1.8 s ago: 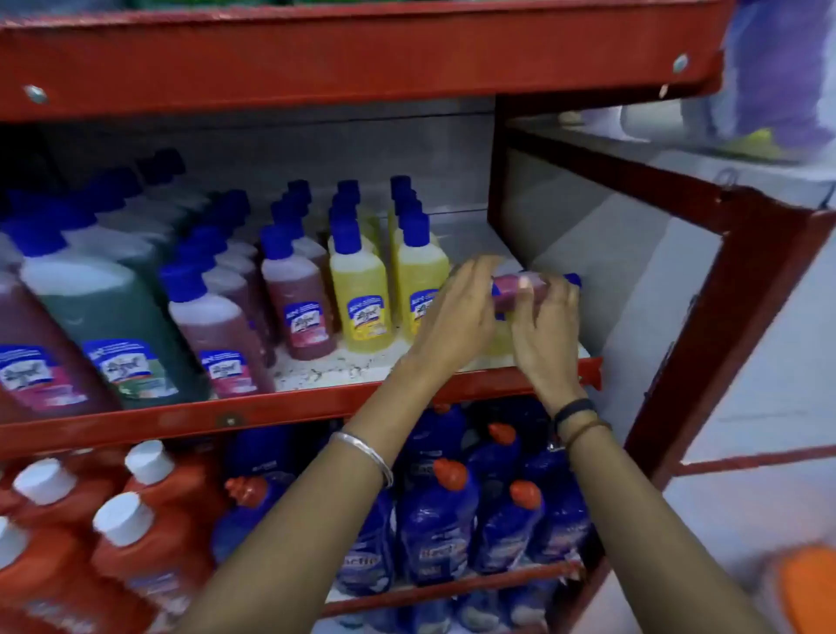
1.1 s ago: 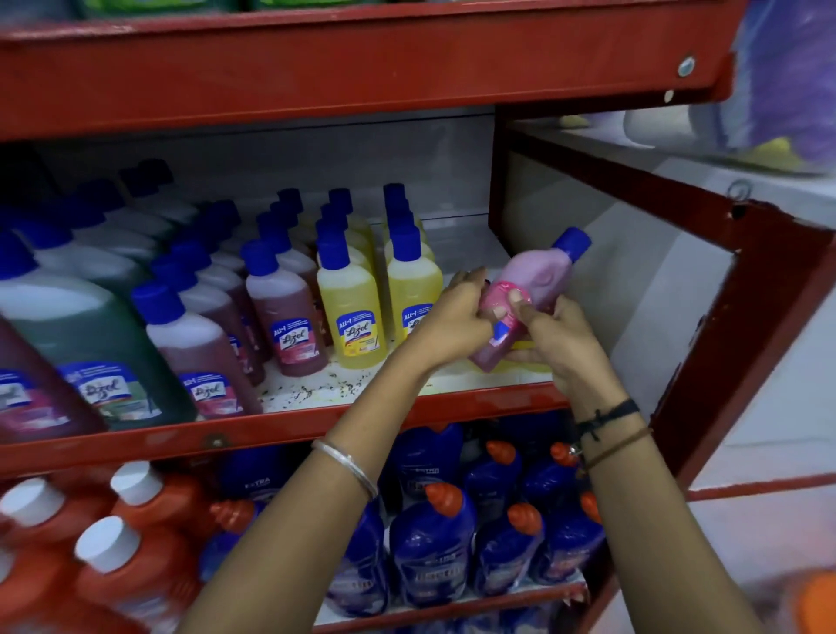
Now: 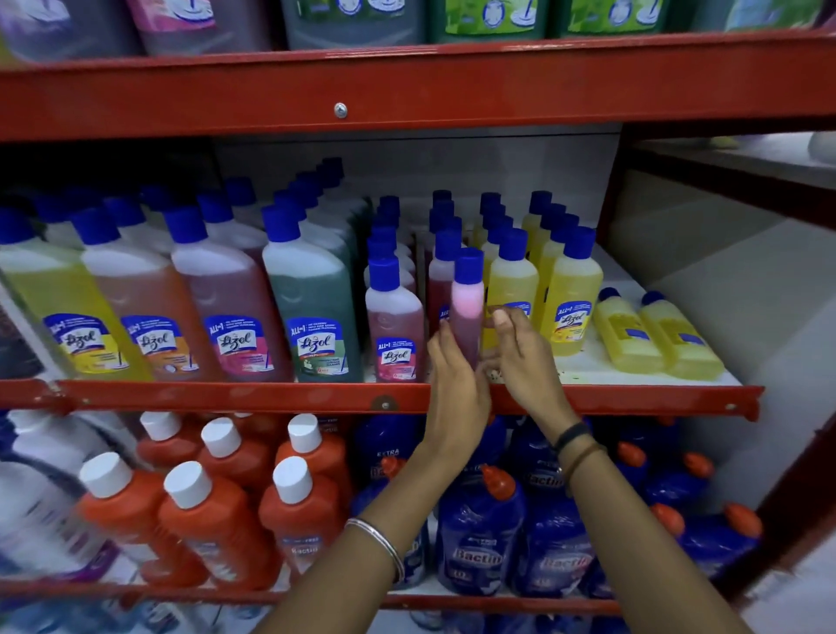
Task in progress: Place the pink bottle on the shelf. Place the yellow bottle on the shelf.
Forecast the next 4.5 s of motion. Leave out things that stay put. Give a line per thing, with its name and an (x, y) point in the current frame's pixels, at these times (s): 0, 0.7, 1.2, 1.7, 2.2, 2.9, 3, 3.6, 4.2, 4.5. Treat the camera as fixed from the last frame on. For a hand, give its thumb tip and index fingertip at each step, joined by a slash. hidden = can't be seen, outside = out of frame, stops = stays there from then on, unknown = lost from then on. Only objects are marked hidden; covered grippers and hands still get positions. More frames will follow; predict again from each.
small yellow bottle with blue cap: (626, 335) (626, 335) (623, 329) (623, 331) (621, 310) (528, 321) stops
left hand: (478, 367)/(448, 317) (462, 392)/(440, 315) (605, 357)/(608, 335) (646, 348)/(643, 343) (627, 360)/(605, 320) (535, 379)/(513, 331) (535, 377)/(511, 326) (517, 403)/(495, 328) (635, 352)/(639, 325) (666, 347)/(652, 345)
right hand: (491, 312)/(481, 311) (466, 344)/(477, 320) (645, 331)/(655, 321) (657, 332)/(658, 326) (633, 333)/(631, 313) (555, 331)/(547, 331) (552, 336)/(547, 322) (520, 340)/(538, 319) (693, 328)/(703, 318) (689, 344)/(691, 355)

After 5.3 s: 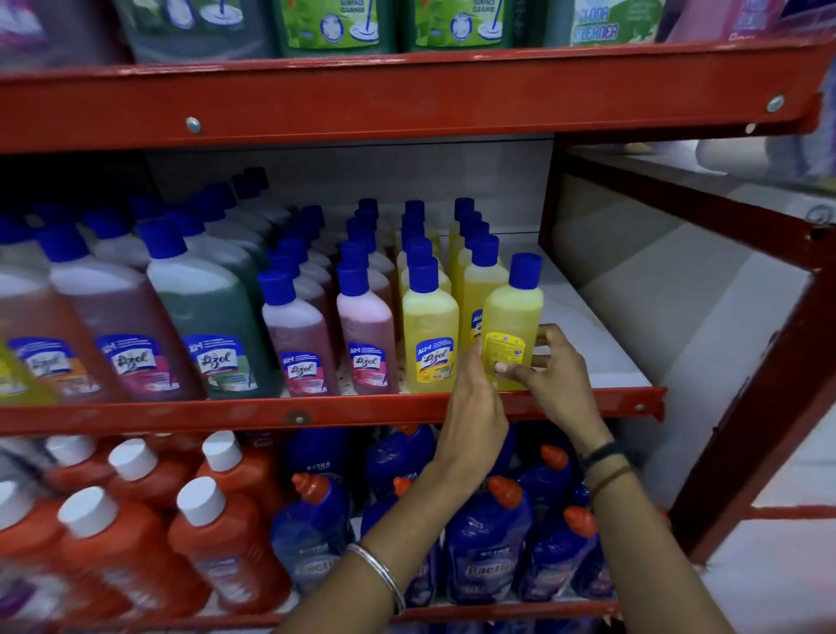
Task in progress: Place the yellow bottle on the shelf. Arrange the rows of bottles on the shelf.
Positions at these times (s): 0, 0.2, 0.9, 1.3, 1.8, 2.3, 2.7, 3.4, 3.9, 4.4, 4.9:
small light pink bottle with blue cap: (367, 335) (367, 335) (367, 335) (367, 335) (367, 335) (367, 335) (368, 336) (375, 339) (365, 341) (350, 341) (348, 344)
small yellow bottle with blue cap: (511, 328) (505, 328) (497, 325) (494, 332) (492, 335) (495, 336) (505, 332) stops
left hand: (490, 382)/(482, 332) (493, 384)/(483, 334) (494, 377)/(480, 323) (469, 364)/(462, 327) (436, 283)/(422, 258) (442, 291)/(426, 251) (361, 281)/(343, 246) (366, 290)/(355, 263) (298, 294)/(273, 266) (286, 299)/(272, 268) (284, 302)/(277, 278)
right hand: (496, 364)/(519, 337) (503, 341)/(511, 345) (492, 354)/(502, 337) (489, 357)/(512, 339) (474, 286)/(477, 276) (479, 279)/(509, 254) (405, 280)/(435, 238) (392, 285)/(428, 253) (341, 300)/(367, 253) (334, 295)/(359, 266) (333, 299)/(352, 269)

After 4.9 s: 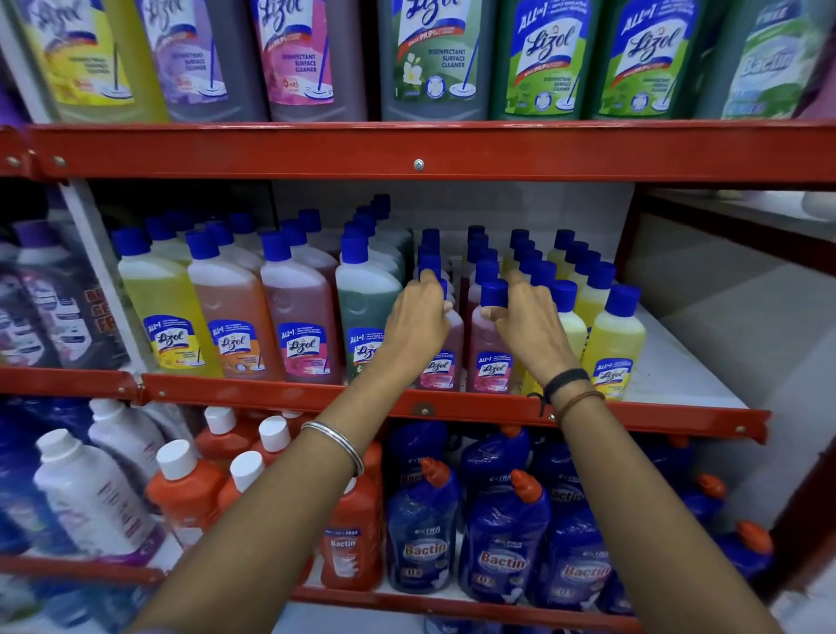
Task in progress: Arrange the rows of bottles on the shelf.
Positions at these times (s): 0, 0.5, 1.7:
left hand: (440, 306)/(434, 286) (418, 271)/(407, 251) (147, 245)/(112, 225)
right hand: (486, 306)/(501, 282) (466, 290)/(498, 254) (171, 254)/(218, 254)

